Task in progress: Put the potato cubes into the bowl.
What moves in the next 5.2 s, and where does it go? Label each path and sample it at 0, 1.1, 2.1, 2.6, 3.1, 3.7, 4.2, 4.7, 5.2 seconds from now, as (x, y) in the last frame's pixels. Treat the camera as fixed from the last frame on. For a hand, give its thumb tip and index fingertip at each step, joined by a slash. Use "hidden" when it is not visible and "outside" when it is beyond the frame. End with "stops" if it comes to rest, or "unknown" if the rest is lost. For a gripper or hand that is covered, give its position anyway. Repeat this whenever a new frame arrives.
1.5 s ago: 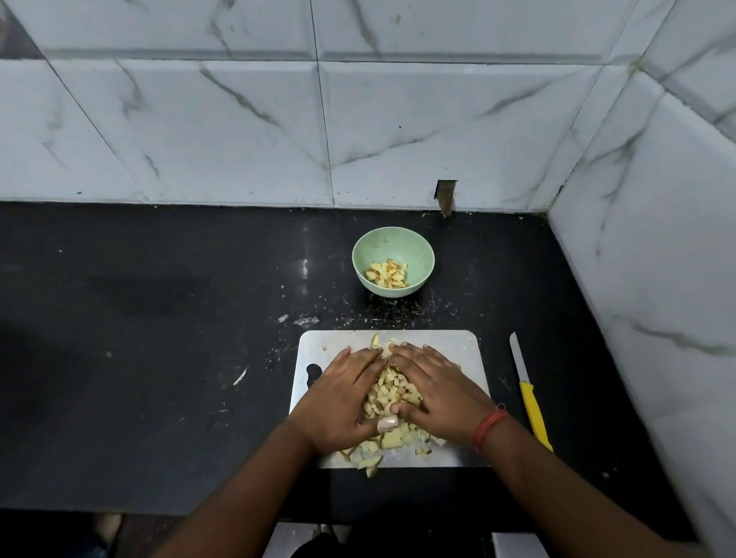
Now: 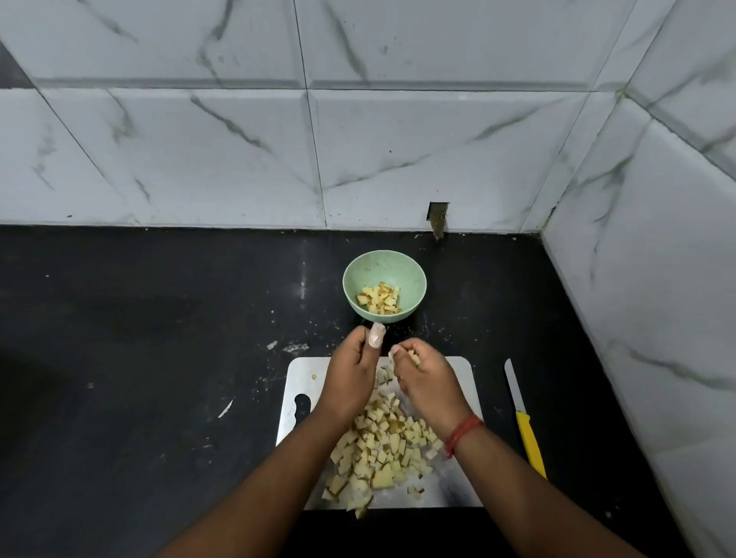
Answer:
diced potato cubes: (391, 366) (387, 288) (377, 444) (377, 443) (376, 433) (374, 431) (371, 426) (378, 400) (399, 320)
left hand: (380, 326)/(375, 355) (382, 247)/(382, 259) (367, 349)/(363, 333) (375, 440)/(366, 372) (376, 419)/(365, 373) (370, 402)/(364, 397) (370, 385)/(358, 400) (362, 354)/(357, 384) (361, 277)/(377, 307)
right hand: (393, 346)/(389, 361) (398, 269)/(382, 265) (399, 350)/(384, 340) (401, 406)/(401, 371) (381, 405)/(373, 369) (380, 406)/(375, 394) (376, 401)/(380, 405) (391, 355)/(395, 378) (396, 286)/(394, 300)

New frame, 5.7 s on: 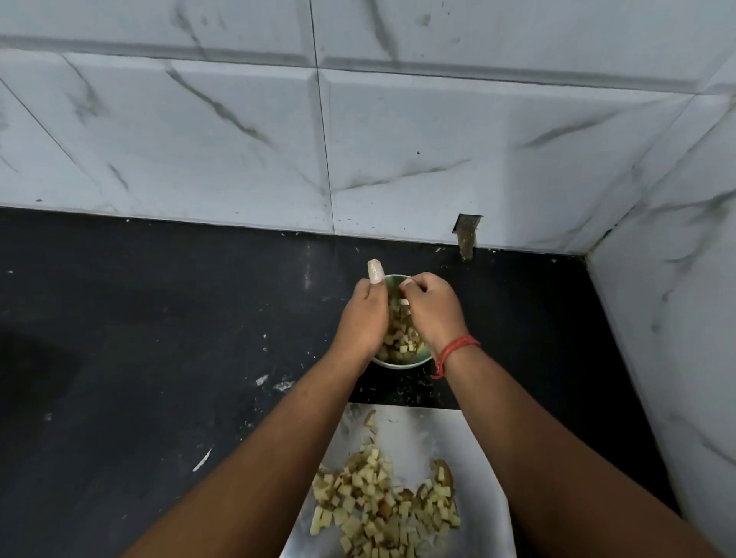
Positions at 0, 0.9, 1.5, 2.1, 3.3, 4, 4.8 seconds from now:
diced potato cubes: (399, 323) (381, 524) (381, 524) (378, 536) (379, 479) (382, 468) (413, 435)
left hand: (373, 266)/(390, 283) (343, 312)/(367, 320) (376, 557)/(366, 457) outside/(377, 492) (386, 517)/(365, 445) (363, 474)/(360, 466) (397, 389)/(393, 415)
right hand: (408, 280)/(399, 289) (394, 302)/(407, 313) (400, 485)/(393, 441) outside/(390, 488) (389, 513)/(388, 461) (399, 480)/(406, 468) (421, 400)/(418, 426)

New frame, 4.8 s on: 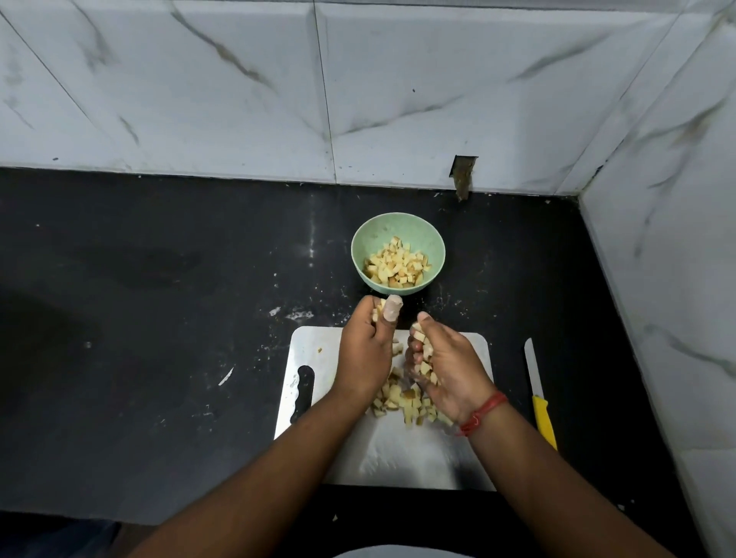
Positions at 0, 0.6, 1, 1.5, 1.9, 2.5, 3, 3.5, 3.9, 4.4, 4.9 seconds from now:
diced potato cubes: (412, 344) (403, 248) (403, 260) (387, 393) stops
left hand: (395, 297)/(392, 322) (386, 204)/(398, 224) (392, 184)/(421, 224) (395, 180)/(405, 212) (400, 228)/(406, 227) (376, 350)/(367, 322) (348, 380)/(340, 351) (350, 382)/(342, 354) (350, 375)/(341, 350) (358, 385)/(348, 358) (370, 387)/(364, 351)
right hand: (418, 313)/(415, 333) (408, 214)/(403, 219) (407, 231)/(396, 231) (399, 231)/(382, 225) (415, 253)/(402, 252) (395, 353)/(383, 340) (330, 530)/(339, 493) (329, 529)/(327, 521) (366, 447)/(360, 437) (358, 494)/(368, 485) (420, 383)/(404, 370)

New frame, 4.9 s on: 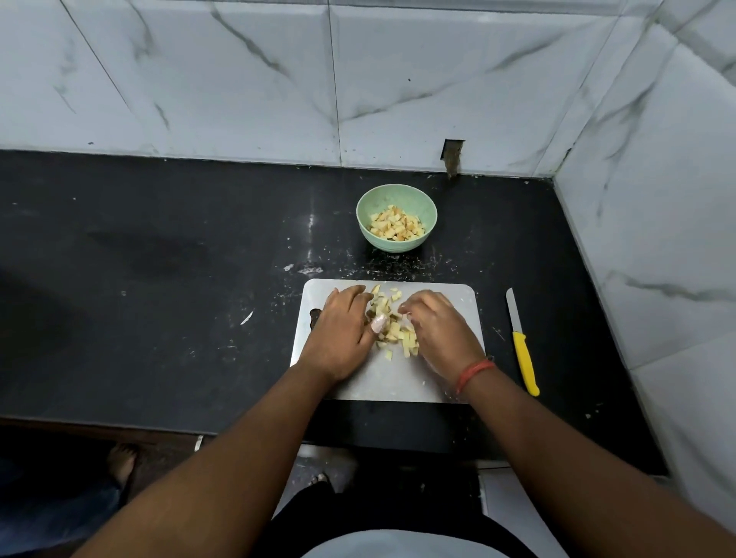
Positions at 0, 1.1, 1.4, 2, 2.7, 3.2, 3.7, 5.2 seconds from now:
diced potato cubes: (392, 326) (386, 322) (384, 314) (398, 232) (396, 223) (381, 327) stops
left hand: (374, 321)/(368, 295) (372, 319)/(371, 316) (382, 295)/(366, 305) (394, 212)/(382, 241) (390, 170)/(399, 192) (344, 210)/(337, 211) (342, 247)/(341, 242) (365, 290)/(373, 277)
right hand: (416, 318)/(403, 308) (405, 315)/(398, 312) (393, 304)/(396, 302) (412, 220)/(407, 233) (399, 195)/(398, 202) (393, 199)/(389, 200) (361, 267)/(353, 261) (400, 288)/(382, 282)

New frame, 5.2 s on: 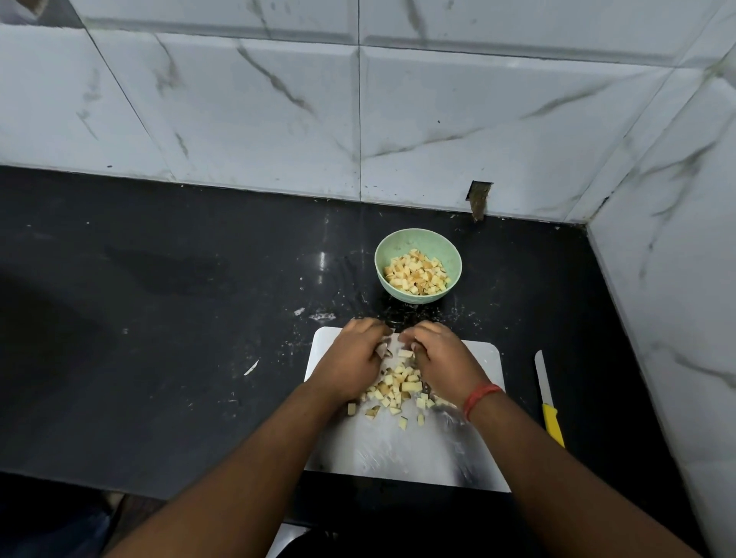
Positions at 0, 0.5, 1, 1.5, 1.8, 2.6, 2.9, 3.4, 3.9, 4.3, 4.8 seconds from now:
diced potato cubes: (396, 389) (396, 389) (396, 389) (395, 380) (396, 384) (397, 367) (411, 329) (419, 269) (420, 276) (400, 392) (400, 392)
left hand: (379, 343)/(389, 328) (372, 331)/(378, 324) (376, 339)/(383, 328) (394, 390)/(392, 351) (396, 386)/(391, 357) (393, 336)/(378, 363) (394, 290)/(390, 323) (409, 209)/(420, 240) (409, 215)/(419, 244) (423, 226)/(427, 245) (400, 329)/(398, 323)
right hand: (418, 345)/(399, 336) (406, 343)/(393, 329) (401, 346)/(394, 346) (390, 399)/(396, 354) (407, 380)/(401, 367) (407, 348)/(411, 351) (418, 320)/(415, 336) (423, 233)/(422, 243) (430, 245)/(423, 253) (434, 251)/(426, 251) (442, 331)/(436, 324)

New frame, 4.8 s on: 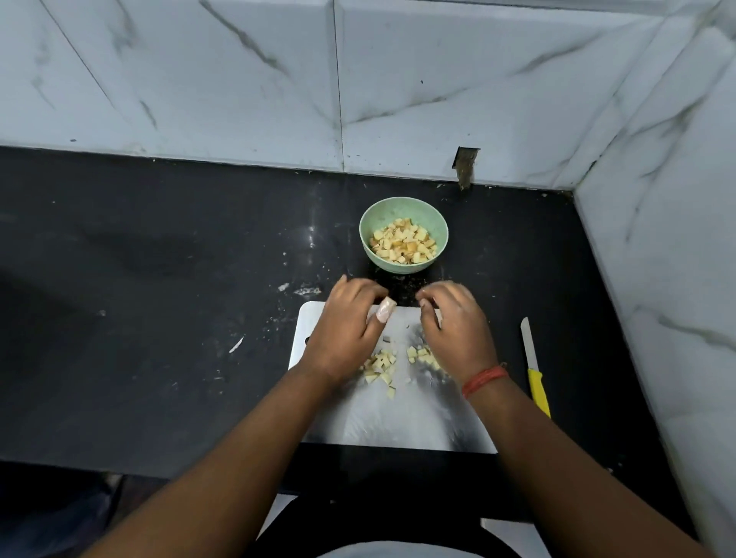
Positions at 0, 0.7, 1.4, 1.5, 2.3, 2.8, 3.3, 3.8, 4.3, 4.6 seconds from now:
diced potato cubes: (389, 364) (393, 365) (383, 368) (383, 369) (394, 340) (423, 259) (409, 235) (385, 376) stops
left hand: (386, 299)/(383, 295) (387, 375)/(380, 346) (378, 359)/(369, 365) (380, 357)/(368, 365) (380, 313)/(367, 346) (399, 217)/(404, 251) (395, 179)/(406, 204) (394, 198)/(399, 221) (346, 297)/(345, 296) (371, 324)/(357, 298)
right hand: (428, 300)/(422, 294) (401, 376)/(389, 341) (395, 366)/(389, 358) (393, 365)/(392, 360) (423, 319)/(426, 340) (458, 220)/(439, 241) (422, 202)/(411, 208) (416, 243)/(408, 237) (393, 303)/(379, 276) (394, 317)/(378, 305)

